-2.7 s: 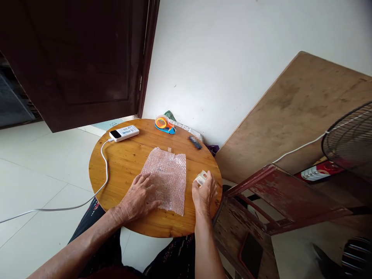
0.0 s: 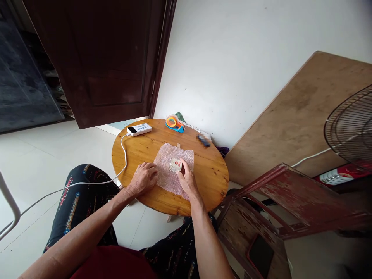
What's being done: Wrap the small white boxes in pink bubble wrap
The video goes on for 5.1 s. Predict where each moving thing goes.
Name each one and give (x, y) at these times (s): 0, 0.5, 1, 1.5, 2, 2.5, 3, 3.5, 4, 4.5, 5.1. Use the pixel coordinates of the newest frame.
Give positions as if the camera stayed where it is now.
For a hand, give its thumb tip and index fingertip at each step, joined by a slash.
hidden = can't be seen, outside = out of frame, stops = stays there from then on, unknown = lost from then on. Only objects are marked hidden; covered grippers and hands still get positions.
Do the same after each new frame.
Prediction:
pink bubble wrap sheet: (173, 169) (173, 169) (173, 169) (173, 169) (172, 168) (176, 162) (179, 158) (178, 161) (175, 157) (174, 157) (178, 158)
left hand: (155, 175)/(158, 175) (156, 175)/(158, 175) (156, 174)/(158, 173) (155, 174)/(158, 170) (159, 182)/(162, 170) (168, 175)/(169, 174) (174, 162)/(175, 163) (172, 165)/(173, 165) (175, 165)/(177, 163) (158, 163)/(155, 163) (166, 162)/(167, 162)
right hand: (179, 172)/(179, 158) (179, 172)/(180, 158) (178, 171)/(180, 158) (178, 171)/(180, 158) (181, 168)/(184, 158) (178, 189)/(180, 163) (188, 165)/(184, 167) (188, 170)/(187, 171) (178, 171)/(174, 166) stops

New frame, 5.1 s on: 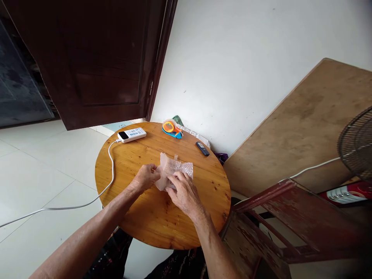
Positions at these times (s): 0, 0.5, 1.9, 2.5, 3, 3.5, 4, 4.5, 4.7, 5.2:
pink bubble wrap sheet: (173, 172) (179, 176) (177, 177) (173, 172) (174, 174) (174, 175) (175, 171) (177, 175) (173, 182) (174, 190)
left hand: (159, 175)/(160, 175) (168, 185)/(170, 187) (174, 187)/(176, 185) (173, 187)/(175, 172) (171, 188)/(176, 174) (172, 189)/(178, 182) (171, 190)/(180, 183) (172, 189)/(175, 182) (171, 187)/(171, 172) (172, 192)/(173, 186)
right hand: (169, 187)/(166, 180) (186, 189)/(185, 176) (185, 181)/(186, 188) (177, 183)/(171, 177) (184, 180)/(180, 178) (188, 175)/(187, 173) (176, 171)/(178, 173) (179, 177)/(179, 177) (179, 184)/(177, 182) (175, 196)/(174, 184)

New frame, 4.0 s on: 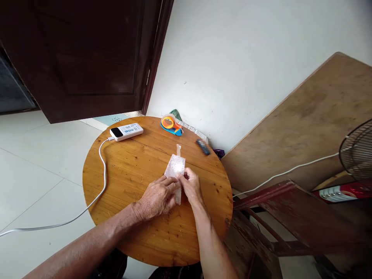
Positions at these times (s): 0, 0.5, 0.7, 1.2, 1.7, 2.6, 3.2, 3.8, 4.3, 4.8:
pink bubble wrap sheet: (176, 174) (179, 180) (174, 187) (175, 196) (171, 189) (172, 186) (168, 183) stops
left hand: (172, 196)/(181, 188) (172, 194)/(176, 186) (172, 192)/(171, 175) (173, 199)/(174, 191) (171, 187)/(169, 181) (170, 189)/(169, 167) (169, 180)/(165, 167) (164, 187)/(170, 179) stops
right hand: (177, 174)/(179, 176) (181, 183)/(181, 183) (181, 190)/(179, 188) (177, 202)/(175, 190) (176, 187)/(172, 188) (176, 174)/(174, 170) (173, 171)/(170, 177) (176, 175)/(172, 175) (176, 181)/(171, 183) (176, 181)/(171, 181)

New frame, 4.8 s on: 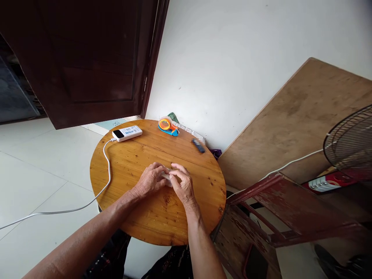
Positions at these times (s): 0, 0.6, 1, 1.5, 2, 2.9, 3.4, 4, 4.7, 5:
pink bubble wrap sheet: (167, 177) (167, 176) (168, 173) (167, 172) (168, 174) (166, 173) (169, 168) (171, 170) (167, 169) (166, 173)
left hand: (164, 179)/(168, 174) (163, 179)/(167, 172) (163, 176)/(167, 170) (162, 177)/(169, 170) (163, 177)/(169, 170) (157, 170)/(156, 160) (157, 162)/(155, 156) (161, 173)/(161, 172) (162, 168)/(162, 163) (152, 158)/(153, 169)
right hand: (173, 174)/(168, 174) (173, 183)/(177, 171) (172, 183)/(176, 169) (169, 186)/(170, 169) (173, 182)/(172, 170) (174, 164)/(171, 167) (189, 141)/(188, 140) (180, 167)/(180, 174) (174, 167)/(171, 163) (171, 197)/(172, 205)

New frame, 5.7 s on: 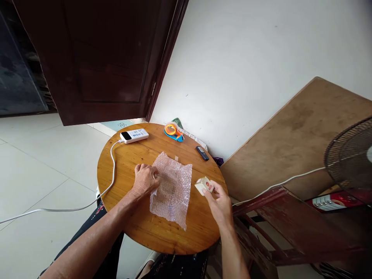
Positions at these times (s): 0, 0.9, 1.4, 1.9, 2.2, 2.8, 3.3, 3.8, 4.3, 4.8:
small white box with red label: (202, 185) (207, 192) stops
left hand: (155, 178)/(157, 178) (156, 178)/(161, 170) (157, 178)/(160, 174) stops
right hand: (202, 190)/(205, 182) (176, 188)/(176, 179) (178, 187)/(178, 181) (178, 187)/(177, 182) (178, 187)/(177, 182) (179, 187)/(177, 182) (179, 187)/(177, 182) (179, 187)/(177, 183) (179, 188)/(177, 183) (182, 188)/(180, 183)

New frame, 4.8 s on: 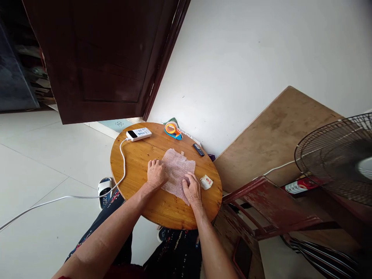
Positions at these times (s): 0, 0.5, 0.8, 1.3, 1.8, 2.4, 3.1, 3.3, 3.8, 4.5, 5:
small white box with red label: (206, 182) (206, 182) (206, 182) (206, 182) (206, 182) (184, 170) (174, 171) (174, 171) (178, 170) (175, 170) (174, 176)
pink bubble wrap sheet: (177, 174) (177, 174) (177, 174) (177, 174) (177, 174) (177, 174) (177, 174) (177, 174) (176, 174) (178, 165) (178, 170)
left hand: (163, 172)/(165, 170) (164, 172)/(164, 169) (165, 171)/(164, 168) (162, 172)/(161, 168) (172, 181)/(172, 170) (171, 181)/(171, 168) (163, 181)/(165, 166) (164, 183)/(166, 173) (163, 183)/(164, 188) (175, 167)/(170, 160) (172, 170)/(171, 170)
right hand: (185, 180)/(182, 176) (187, 180)/(184, 177) (187, 179)/(184, 176) (186, 179)/(183, 174) (189, 179)/(185, 172) (183, 174)/(183, 165) (175, 176)/(174, 165) (175, 177)/(174, 165) (185, 171)/(182, 163) (184, 169)/(184, 172) (183, 174)/(183, 176)

